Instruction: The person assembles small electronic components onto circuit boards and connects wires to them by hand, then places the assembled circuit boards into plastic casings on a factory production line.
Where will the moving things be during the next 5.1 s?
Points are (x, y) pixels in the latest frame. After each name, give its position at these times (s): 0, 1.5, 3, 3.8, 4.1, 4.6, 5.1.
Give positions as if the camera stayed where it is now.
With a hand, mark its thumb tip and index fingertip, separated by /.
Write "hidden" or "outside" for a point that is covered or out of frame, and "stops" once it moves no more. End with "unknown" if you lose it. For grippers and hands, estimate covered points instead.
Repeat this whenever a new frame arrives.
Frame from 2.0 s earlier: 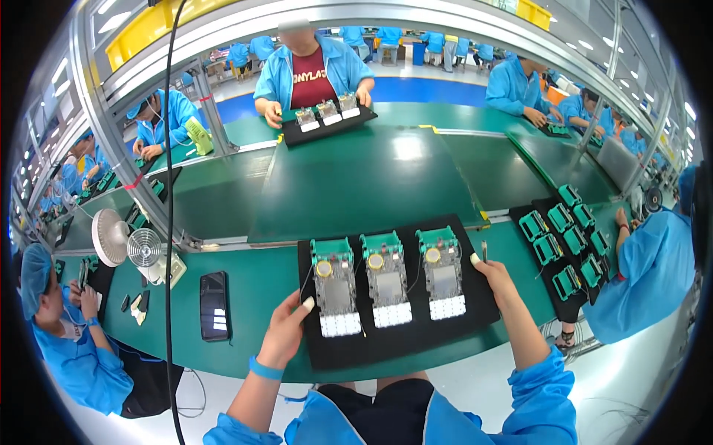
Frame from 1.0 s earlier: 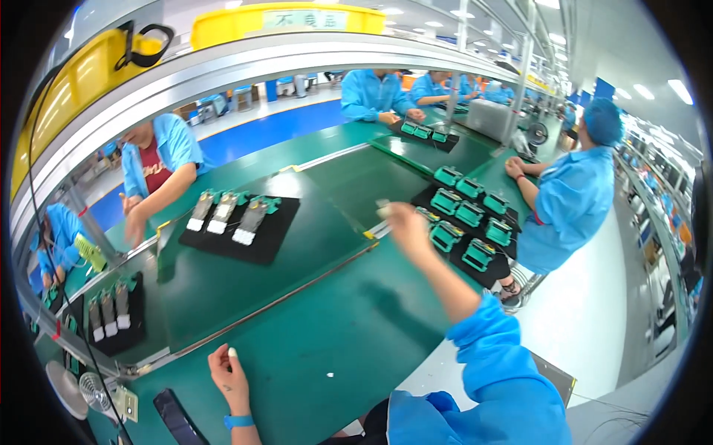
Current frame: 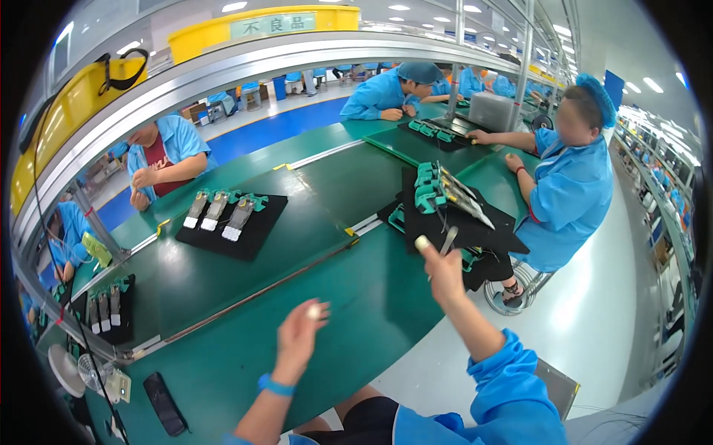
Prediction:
black foam tray: (462, 214) (287, 363) stops
circuit board with green bracket: (448, 202) (248, 353) (269, 393) (264, 396) stops
circuit board with green bracket: (443, 189) (228, 357) stops
circuit board with green bracket: (440, 176) (309, 299) stops
metal tweezers: (448, 241) (314, 277) (281, 364) (273, 377) (266, 396) (264, 373) (277, 380)
left hand: (308, 314)/(314, 304) (249, 374)/(226, 356) (253, 396)/(244, 390) (259, 406)/(254, 397) stops
right hand: (420, 244)/(431, 254) (314, 286)/(314, 278) (277, 377)/(277, 385) (280, 388)/(272, 376) (276, 395)/(261, 390) (273, 384)/(259, 373) (286, 389)/(269, 374)

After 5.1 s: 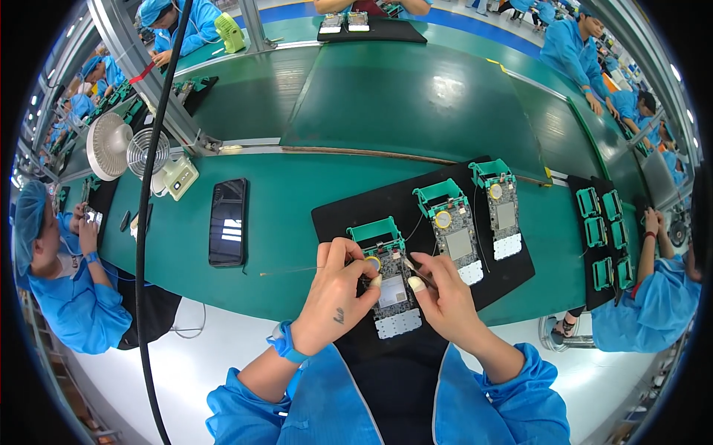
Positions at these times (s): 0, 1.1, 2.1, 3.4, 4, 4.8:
circuit board with green bracket: (385, 278) (372, 261) (368, 246) stops
circuit board with green bracket: (451, 231) (451, 231) (482, 269) (472, 262) (471, 264) (477, 262)
metal tweezers: (417, 270) (454, 241) (470, 241) (451, 259) (446, 260) (471, 252)
left hand: (373, 286)/(372, 275) (357, 264)/(352, 253) (431, 258)/(444, 250) (424, 264)/(431, 251) (425, 267)/(433, 253) (427, 268)/(428, 257)
right hand: (419, 285)/(413, 259) (448, 255)/(457, 228) (465, 251)/(457, 262) (449, 269)/(450, 252) (445, 269)/(448, 256) (474, 277)/(472, 250)

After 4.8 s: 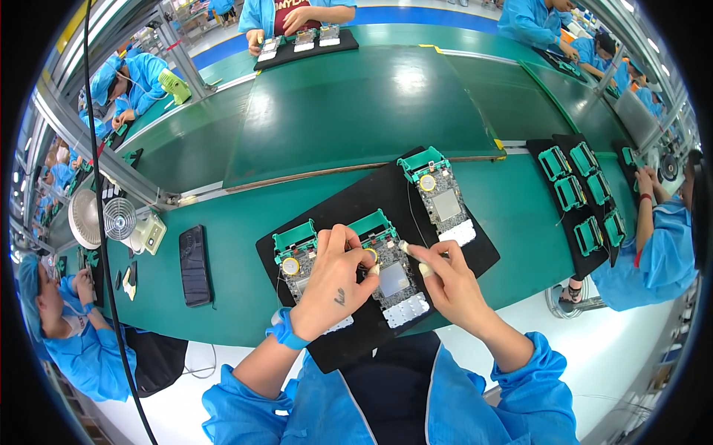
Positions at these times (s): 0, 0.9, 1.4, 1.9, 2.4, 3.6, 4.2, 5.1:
black foam tray: (377, 259) (377, 259) (377, 259) (377, 259) (377, 259) (377, 259) (377, 259) (388, 118)
circuit board with green bracket: (302, 267) (302, 267) (302, 267) (302, 267) (302, 267) (302, 267) (302, 267) (332, 117)
circuit board with green bracket: (389, 268) (366, 246) (366, 246) (366, 246) (366, 246) (366, 246) (366, 246) (374, 108)
circuit board with green bracket: (440, 197) (442, 198) (461, 231) (449, 238) (450, 235) (460, 231) (443, 231) (421, 114)
metal tweezers: (414, 251) (456, 182) (460, 206) (453, 213) (423, 245) (443, 238) (430, 241) (491, 134)
left hand: (369, 277)/(368, 266) (375, 246)/(375, 235) (426, 227)/(434, 214) (411, 233)/(420, 223) (408, 239)/(419, 228) (409, 246)/(408, 234) (395, 251)/(391, 237) (302, 200)/(293, 185)
right hand: (426, 275)/(412, 250) (457, 190)/(459, 186) (459, 224)/(454, 229) (446, 226)/(438, 233) (435, 246)/(433, 228) (454, 258)/(444, 233) (451, 262)/(438, 237) (477, 132)/(474, 135)

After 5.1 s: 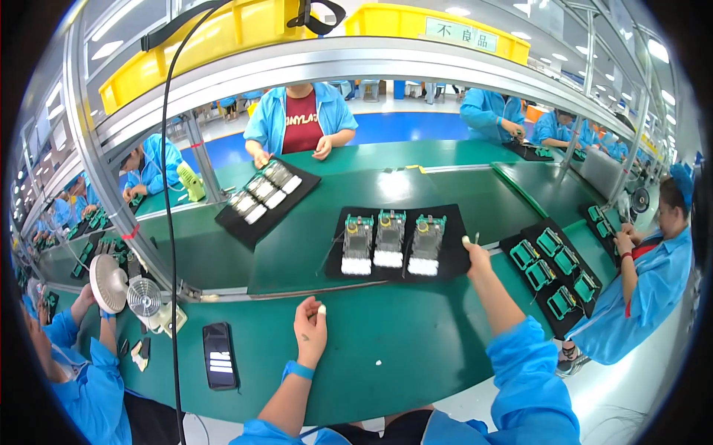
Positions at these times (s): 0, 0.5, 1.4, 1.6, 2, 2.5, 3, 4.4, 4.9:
black foam tray: (398, 244) (315, 172) stops
black foam tray: (566, 264) (566, 264) (562, 269) (558, 285) (484, 313) (401, 351) stops
circuit board with green bracket: (356, 244) (287, 181) stops
circuit board with green bracket: (390, 238) (348, 181) stops
circuit board with green bracket: (427, 245) (340, 164) stops
circuit board with green bracket: (586, 287) (586, 287) (570, 275) (554, 274) (460, 315) (362, 344) (361, 349) (365, 384) (360, 387)
circuit board with green bracket: (566, 260) (566, 260) (553, 254) (547, 254) (484, 285) (408, 332) stops
circuit board with green bracket: (549, 241) (549, 241) (536, 238) (536, 238) (495, 257) (448, 309) stops
metal tweezers: (476, 240) (426, 238) (597, 304) (568, 326) (440, 368) (410, 375) hidden (381, 360) (353, 380)
left hand: (325, 307)/(316, 294) (316, 309)/(315, 301) (321, 307)/(320, 300) (396, 325)/(399, 318) (423, 337)/(423, 320) (302, 331)/(299, 317) (342, 356)/(340, 342) (351, 382)/(351, 372) (344, 386)/(336, 366)
right hand: (464, 241)/(462, 243) (437, 245)/(437, 244) (584, 296)/(585, 305) (554, 312)/(548, 321) (421, 383)/(417, 382) (414, 392)/(405, 376) (379, 344)/(379, 329) (384, 368)/(381, 357) (364, 384)/(358, 375)

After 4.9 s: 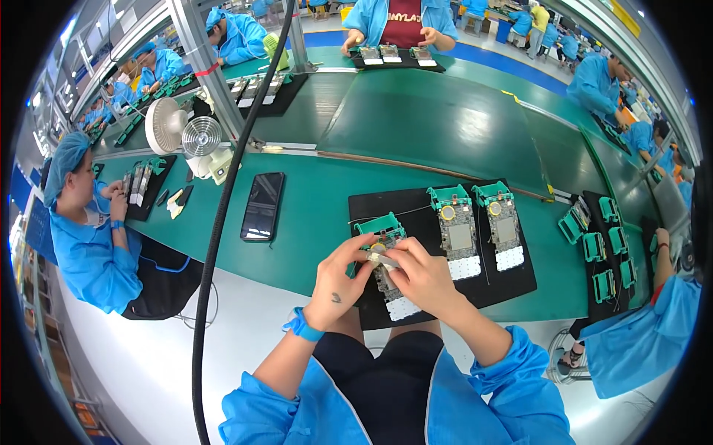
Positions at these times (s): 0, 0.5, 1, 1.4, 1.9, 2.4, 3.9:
circuit board with green bracket: (388, 267) (390, 267) (390, 266) (393, 265) (393, 266) (391, 263) (374, 234)
circuit board with green bracket: (457, 231) (457, 231) (457, 231) (457, 231) (457, 231) (457, 231) (456, 254)
metal tweezers: (382, 259) (391, 261) (393, 266) (421, 247) (420, 266) (410, 273) (473, 229)
left hand: (370, 263)/(371, 235) (368, 271)/(372, 262) (373, 273)/(376, 260) (378, 274)/(378, 264) (378, 274)/(379, 263) (378, 272)/(379, 261) (429, 243)/(435, 233)
right hand: (391, 269)/(389, 254) (390, 275)/(390, 260) (396, 277)/(395, 261) (422, 260)/(414, 242) (415, 274)/(414, 254) (420, 294)/(402, 263) (467, 238)/(457, 242)

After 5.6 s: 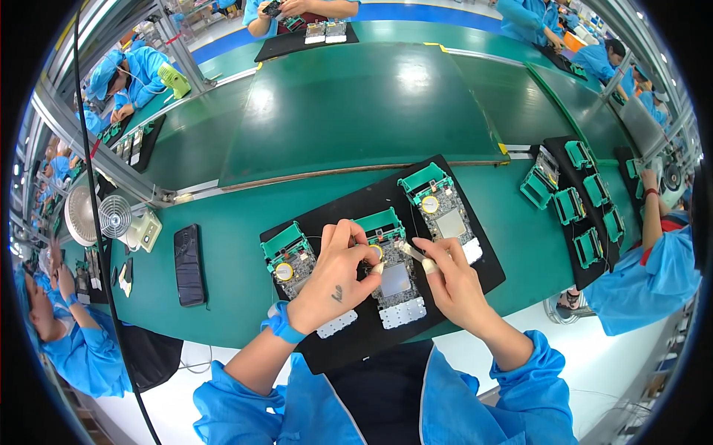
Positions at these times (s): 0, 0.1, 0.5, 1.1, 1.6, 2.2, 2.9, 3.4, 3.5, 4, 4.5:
circuit board with green bracket: (391, 269) (391, 268) (386, 268) (379, 264) (364, 260) stops
circuit board with green bracket: (442, 214) (442, 214) (442, 214) (442, 214) (447, 243) (425, 259) (423, 264) (421, 258) (421, 258) (423, 264) (426, 263)
metal tweezers: (414, 253) (411, 254) (409, 272) (418, 259) (454, 215) (452, 235) (424, 254) (413, 287) (394, 296) (431, 250) (423, 261)
right hand: (428, 270)/(418, 243) (429, 277)/(413, 251) (424, 289)/(395, 269) (427, 268)/(423, 239) (454, 232)/(447, 236) (437, 248)/(435, 245) (427, 264)/(428, 248) (418, 293)/(414, 275) (410, 301)/(403, 286) (431, 266)/(431, 251) (432, 267)/(430, 253)

